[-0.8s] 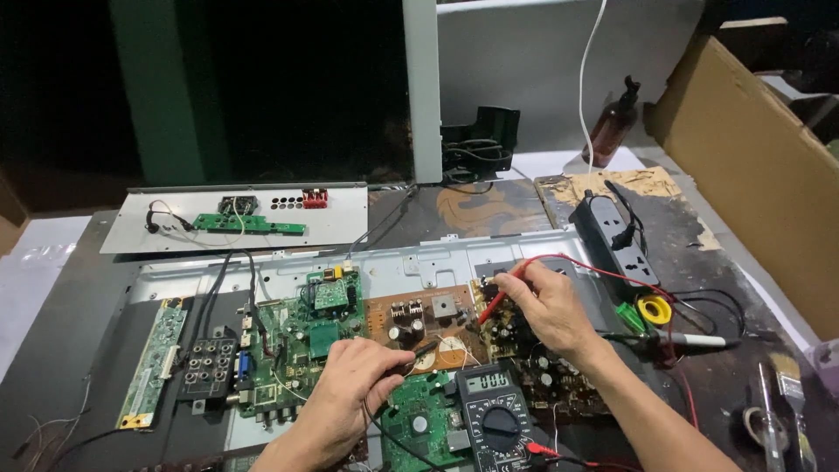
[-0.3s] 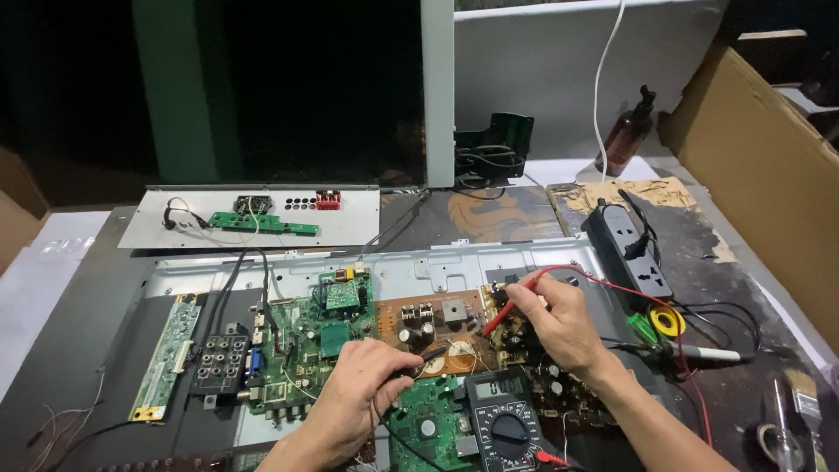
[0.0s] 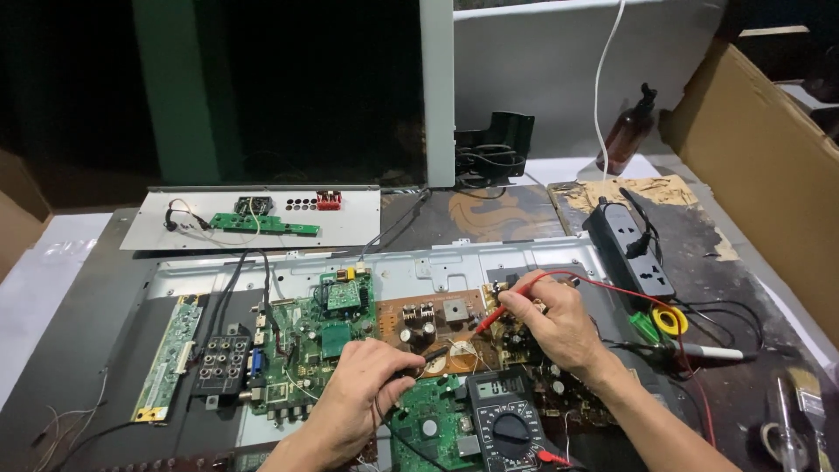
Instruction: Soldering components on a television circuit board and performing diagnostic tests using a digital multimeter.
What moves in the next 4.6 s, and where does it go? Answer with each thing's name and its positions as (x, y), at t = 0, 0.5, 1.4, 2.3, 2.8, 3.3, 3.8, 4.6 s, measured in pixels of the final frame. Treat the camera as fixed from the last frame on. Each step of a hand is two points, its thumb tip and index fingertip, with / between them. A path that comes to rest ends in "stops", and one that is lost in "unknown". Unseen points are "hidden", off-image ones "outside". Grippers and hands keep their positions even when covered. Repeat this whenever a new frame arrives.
black multimeter probe: (418, 362) (417, 361) (417, 363) (408, 363) (397, 361) (392, 362) stops
left hand: (413, 381)/(422, 363) (413, 380)/(422, 363) (412, 379)/(420, 361) (402, 373)/(410, 363) (396, 365)/(401, 361) stops

